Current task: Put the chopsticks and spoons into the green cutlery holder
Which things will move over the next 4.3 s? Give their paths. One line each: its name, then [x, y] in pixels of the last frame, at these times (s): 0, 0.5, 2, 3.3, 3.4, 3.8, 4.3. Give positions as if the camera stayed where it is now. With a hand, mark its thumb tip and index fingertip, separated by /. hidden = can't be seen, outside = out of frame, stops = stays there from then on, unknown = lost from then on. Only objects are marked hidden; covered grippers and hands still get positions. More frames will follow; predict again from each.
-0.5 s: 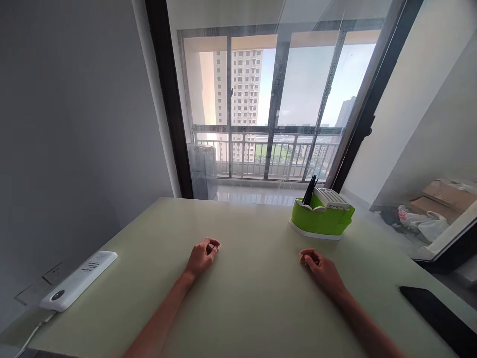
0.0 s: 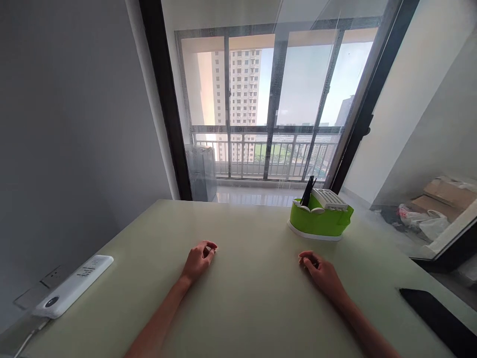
left hand: [215, 249]/[218, 249] [217, 247]/[218, 249] [246, 230]/[247, 235] [247, 232]/[249, 236] [248, 231]/[249, 235] [247, 231]/[249, 236] [247, 235]/[248, 240]
right hand: [304, 257]/[300, 258] [304, 257]/[300, 258] [260, 240]/[257, 245] stops

